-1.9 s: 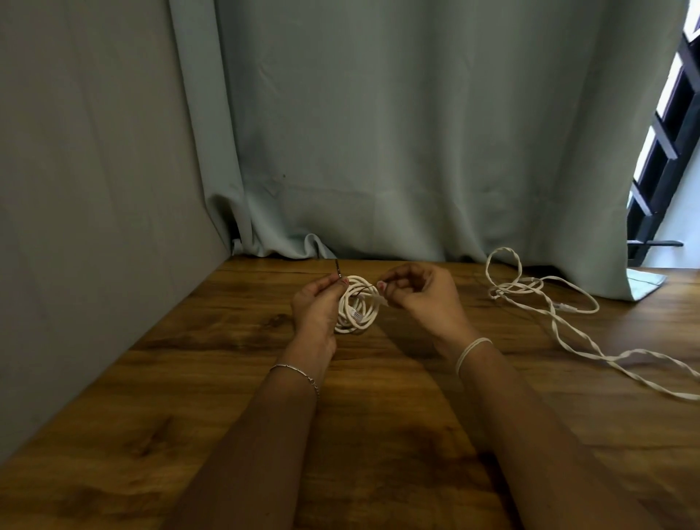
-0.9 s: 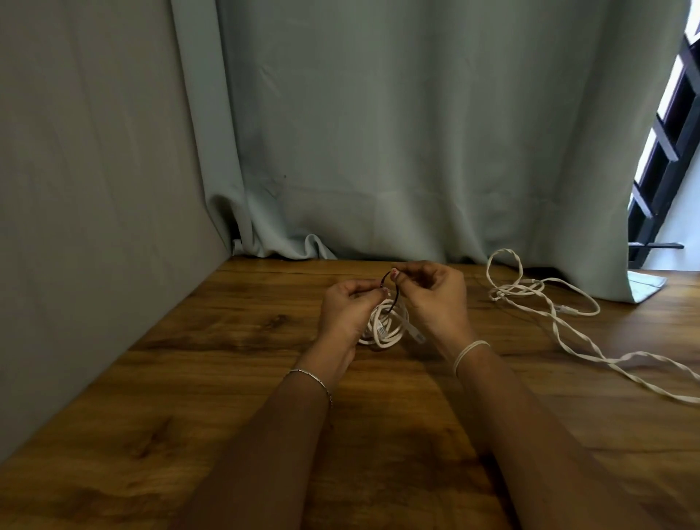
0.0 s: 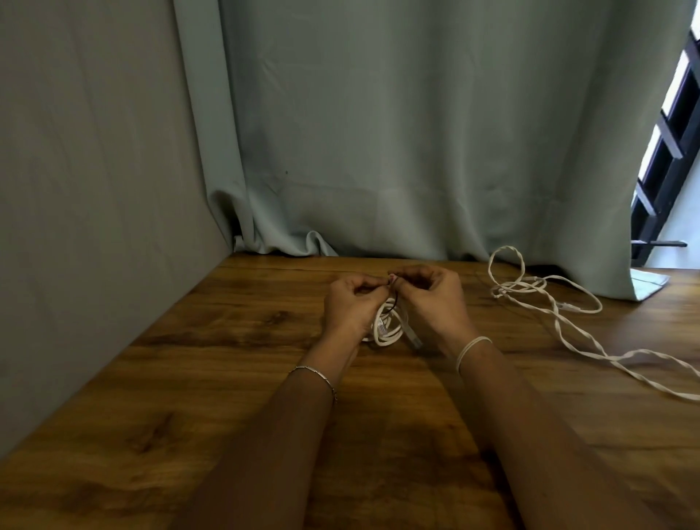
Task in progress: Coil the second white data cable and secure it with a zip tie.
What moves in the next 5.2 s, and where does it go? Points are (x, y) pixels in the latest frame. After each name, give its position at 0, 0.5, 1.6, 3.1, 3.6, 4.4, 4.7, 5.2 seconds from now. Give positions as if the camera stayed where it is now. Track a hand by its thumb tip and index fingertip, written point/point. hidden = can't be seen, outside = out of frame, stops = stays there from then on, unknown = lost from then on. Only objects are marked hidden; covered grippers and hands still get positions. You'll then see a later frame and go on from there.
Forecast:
coiled white data cable: (386, 322) (391, 326) (390, 326) (393, 330) (392, 329) (392, 329) (392, 328) (398, 333)
left hand: (390, 288)/(389, 281) (399, 292)/(401, 293) (400, 289)/(398, 288) (395, 296)/(393, 295) (394, 296)/(392, 297) (397, 289)/(395, 293) (400, 293)/(399, 295) (403, 302)/(409, 307)
right hand: (391, 280)/(391, 274) (401, 273)/(402, 271) (397, 273)/(396, 272) (390, 281)/(391, 285) (390, 284)/(391, 287) (398, 283)/(398, 274) (402, 272)/(405, 269) (416, 267)/(416, 267)

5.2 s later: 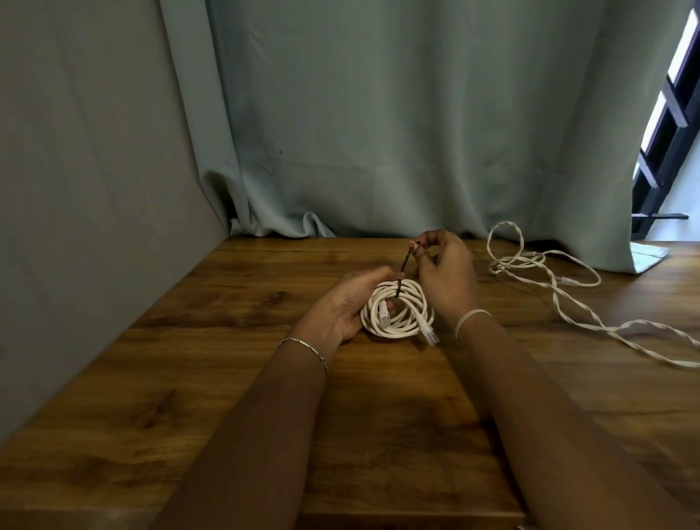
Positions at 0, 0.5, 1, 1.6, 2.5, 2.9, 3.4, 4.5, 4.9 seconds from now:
coiled white data cable: (397, 309) (390, 304) (393, 304) (398, 306) (390, 284) (381, 282) (381, 283) (369, 290) (380, 288)
black zip tie: (401, 273) (390, 277) (397, 270) (399, 272) (386, 262) (378, 261) (373, 260) (375, 266) (386, 266)
left hand: (402, 279)/(407, 283) (393, 273)/(399, 279) (398, 270)/(403, 276) (403, 273)/(409, 279) (394, 275)/(387, 262) (388, 272)/(382, 262) (384, 269)/(384, 267) (375, 263)/(375, 274) (383, 267)/(388, 266)
right hand: (414, 244)/(414, 243) (388, 254)/(390, 258) (394, 255)/(407, 232) (400, 257)/(418, 242) (393, 237)/(390, 267) (386, 284)/(381, 285) (374, 294)/(370, 283) (387, 260)/(384, 256) (393, 258)/(393, 255)

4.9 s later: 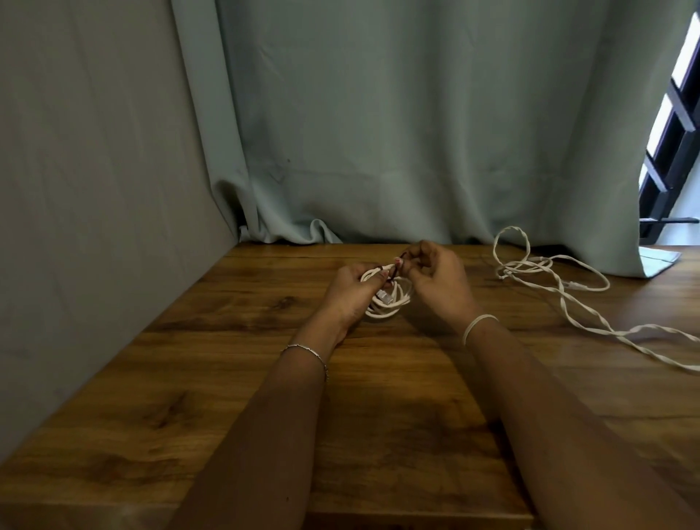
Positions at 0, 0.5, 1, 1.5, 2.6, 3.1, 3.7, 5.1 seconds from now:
coiled white data cable: (386, 293) (396, 299) (404, 301) (396, 292) (392, 300) (392, 299) (387, 291) (383, 286)
left hand: (388, 272)/(393, 271) (397, 280)/(389, 267) (408, 290)/(397, 274) (398, 278)/(398, 268) (395, 283)/(389, 273) (395, 280)/(393, 274) (389, 273)/(389, 268) (386, 268)/(384, 261)
right hand: (399, 264)/(399, 260) (396, 264)/(397, 261) (400, 276)/(399, 276) (410, 272)/(395, 272) (397, 265)/(396, 265) (400, 273)/(395, 274) (405, 276)/(397, 273) (388, 281)/(385, 274)

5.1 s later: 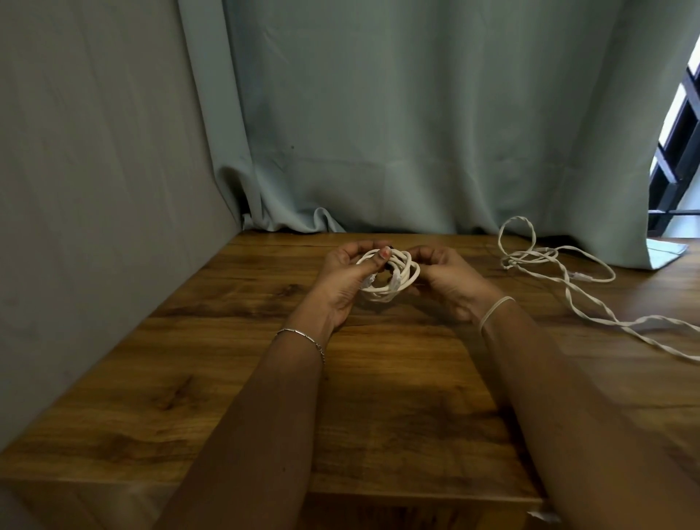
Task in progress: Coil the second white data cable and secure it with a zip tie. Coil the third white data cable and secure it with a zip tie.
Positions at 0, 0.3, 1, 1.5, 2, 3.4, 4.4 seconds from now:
coiled white data cable: (388, 274) (385, 274) (386, 276) (386, 278) (395, 280) outside outside
black zip tie: (390, 251) (388, 247) (387, 253) (386, 269) (396, 269) outside hidden
left hand: (392, 256)/(390, 249) (389, 251)/(397, 247) (389, 254)/(392, 250) (386, 254)/(385, 248) (396, 249)/(390, 250) (682, 333)/(688, 338) (607, 317)/(625, 316)
right hand: (393, 269)/(391, 262) (402, 267)/(396, 262) (393, 271)/(392, 263) (406, 264)/(389, 268) (399, 261)/(394, 273) outside outside

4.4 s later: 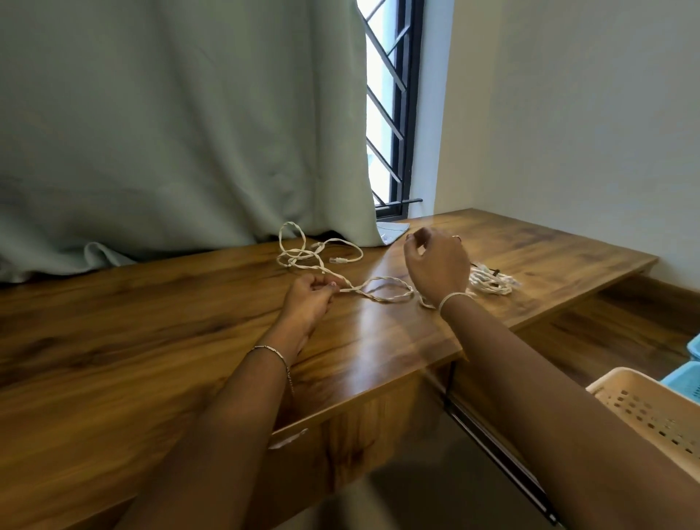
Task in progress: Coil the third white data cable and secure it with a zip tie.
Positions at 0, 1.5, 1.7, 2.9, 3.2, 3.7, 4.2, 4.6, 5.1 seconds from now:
twisted white data cable: (330, 273) (215, 269) (213, 270) (128, 297) (161, 281) (189, 298) (171, 332) (185, 332) (192, 329)
left hand: (334, 287)/(339, 284) (153, 301)/(156, 292) (159, 302)/(151, 293) (141, 250)/(158, 259) (168, 275)/(195, 268) (106, 243)/(113, 246) (126, 248)/(146, 261) (144, 249)/(166, 274) (154, 250)/(160, 292)
right hand: (414, 234)/(413, 246) (246, 292)/(269, 283) (255, 280)/(269, 282) (204, 249)/(196, 262) (202, 254)/(199, 265) (181, 289)/(173, 288) (148, 296)/(151, 294) (191, 260)/(182, 250) (184, 260)/(176, 246)

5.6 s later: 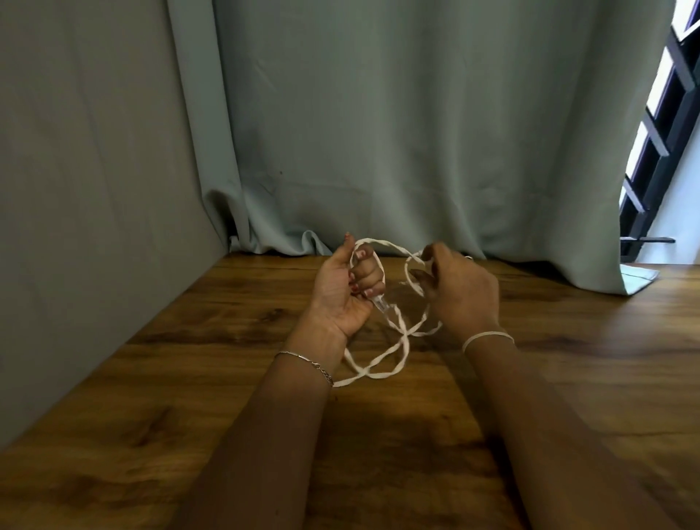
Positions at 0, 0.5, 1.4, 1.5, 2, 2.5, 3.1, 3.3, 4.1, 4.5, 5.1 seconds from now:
twisted white data cable: (401, 323) (435, 287) (422, 297) (481, 318) (482, 313) (427, 265) (424, 282) (422, 279) (365, 301) (389, 305) (391, 313)
left hand: (354, 233)/(363, 260) (308, 242)/(323, 255) (361, 261)/(367, 281) (366, 262)/(372, 282) (346, 236)/(355, 254) (334, 241)/(352, 264) (399, 265)/(401, 325) (399, 256)/(399, 306) (319, 237)/(338, 251) (377, 255)/(384, 287) (391, 294)/(410, 316)
right hand: (417, 266)/(429, 254) (454, 282)/(468, 255) (424, 267)/(424, 248) (404, 263)/(401, 237) (377, 295)/(376, 285) (368, 301)/(366, 296) (416, 284)/(408, 281) (419, 282)/(410, 280) (368, 318)/(367, 309) (395, 307)/(390, 297) (408, 301)/(403, 285)

